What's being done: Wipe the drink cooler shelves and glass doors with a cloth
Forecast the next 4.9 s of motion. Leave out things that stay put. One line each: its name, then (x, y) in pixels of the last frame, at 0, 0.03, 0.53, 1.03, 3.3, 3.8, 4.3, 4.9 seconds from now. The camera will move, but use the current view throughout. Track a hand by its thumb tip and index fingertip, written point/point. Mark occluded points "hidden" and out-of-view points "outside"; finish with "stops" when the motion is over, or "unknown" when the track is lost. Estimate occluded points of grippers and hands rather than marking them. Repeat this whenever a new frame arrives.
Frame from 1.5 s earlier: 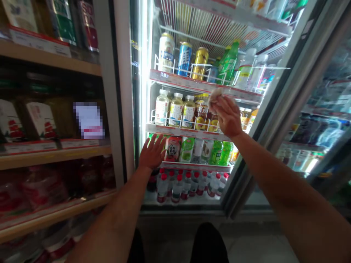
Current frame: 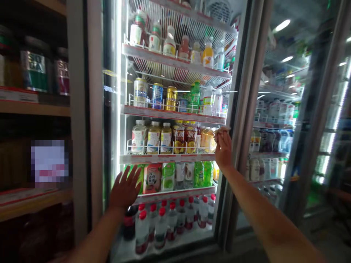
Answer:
small beige cleaning cloth: (222, 134) (216, 133) (217, 104) (169, 115) (130, 120) (204, 102) (167, 90) (147, 130)
right hand: (218, 144)/(216, 133) (215, 143)/(212, 133) (214, 110)/(212, 102) (174, 126)/(165, 118) (147, 135)/(134, 128) (207, 116)/(200, 106) (165, 107)/(162, 95) (156, 141)/(141, 137)

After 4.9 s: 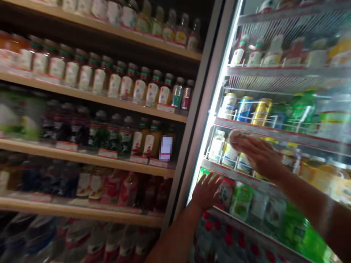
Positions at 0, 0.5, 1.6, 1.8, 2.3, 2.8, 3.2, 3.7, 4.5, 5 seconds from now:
small beige cleaning cloth: (237, 139) (230, 152) (311, 211) outside (332, 207) (278, 199) (249, 185) (287, 197) (307, 209) (262, 183)
left hand: (218, 193)/(222, 180) (216, 191)/(220, 179) (214, 184)/(222, 176) (214, 184)/(222, 176) (218, 187)/(222, 176) stops
right hand: (245, 152)/(230, 145) (239, 167)/(224, 160) (321, 229)/(307, 213) (343, 229)/(342, 212) (317, 223)/(320, 209) (277, 213)/(273, 199) (253, 201)/(246, 188) (295, 212)/(283, 197) (311, 225)/(304, 209) (267, 199)/(255, 186)

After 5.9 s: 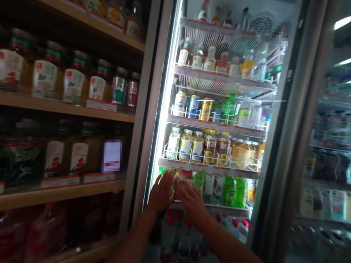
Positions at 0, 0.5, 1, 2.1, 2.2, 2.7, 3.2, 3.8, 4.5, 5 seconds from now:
small beige cleaning cloth: (180, 182) (187, 189) (189, 170) (191, 194) (192, 207) (175, 203) (180, 205) (201, 180) (216, 193) (223, 192)
left hand: (174, 188)/(174, 175) (185, 201)/(192, 190) (189, 179)/(192, 170) (187, 197)/(191, 191) (185, 209)/(194, 204) (170, 205)/(176, 198) (178, 208)/(178, 201) (198, 188)/(203, 180) (210, 195)/(219, 189) (221, 194)/(228, 187)
right hand: (184, 199)/(174, 188) (218, 190)/(211, 181) (237, 194)/(244, 184) (237, 198)/(245, 188) (237, 197)/(245, 188) (237, 198)/(245, 188) (237, 198)/(245, 188) (238, 198)/(245, 188) (242, 201)/(248, 188) (238, 191)/(242, 178)

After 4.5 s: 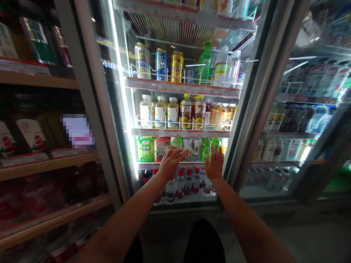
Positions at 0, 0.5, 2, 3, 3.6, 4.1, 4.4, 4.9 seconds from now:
small beige cleaning cloth: (184, 153) (191, 151) (188, 145) (173, 140) (166, 128) (165, 118) (161, 124) (158, 107)
left hand: (179, 156)/(187, 150) (189, 154)/(196, 147) (150, 145)/(148, 133) stops
right hand: (209, 157)/(213, 146) (207, 150)/(211, 139) (192, 151)/(185, 144) (182, 144)/(171, 137) (174, 134)/(162, 128) (172, 128)/(160, 118) (167, 131)/(154, 124) (162, 117)/(152, 104)

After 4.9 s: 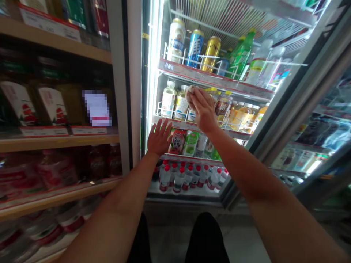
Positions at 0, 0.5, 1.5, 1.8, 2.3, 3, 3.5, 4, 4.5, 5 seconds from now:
small beige cleaning cloth: (192, 96) (199, 78) (231, 98) (228, 111) (242, 130) (213, 145) (180, 169) (169, 168) (168, 171) (178, 164)
right hand: (194, 107)/(188, 92) (197, 91)/(193, 78) (229, 109)/(226, 95) (229, 121)/(226, 110) (236, 141)/(240, 132) (218, 154)/(213, 146) (184, 177)/(176, 172) (167, 177)/(160, 173) (167, 180)/(162, 177) (179, 172)/(173, 166)

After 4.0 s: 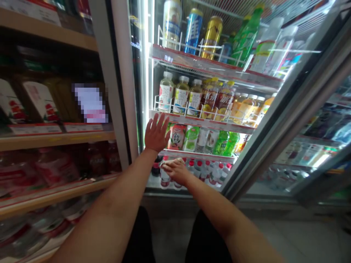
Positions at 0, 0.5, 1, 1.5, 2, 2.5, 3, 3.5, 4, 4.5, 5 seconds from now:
small beige cleaning cloth: (169, 164) (168, 167) (178, 160) (182, 164) (187, 157) (194, 154) (189, 171) (196, 162) (236, 127) (235, 124) (213, 114)
right hand: (167, 173)/(160, 169) (167, 176)/(162, 173) (179, 168)/(173, 161) (183, 170)/(176, 164) (189, 164)/(182, 157) (196, 161)/(191, 153) (190, 178)/(185, 173) (197, 169)/(191, 164) (238, 133)/(235, 124) (237, 130)/(235, 120) (218, 118)/(212, 109)

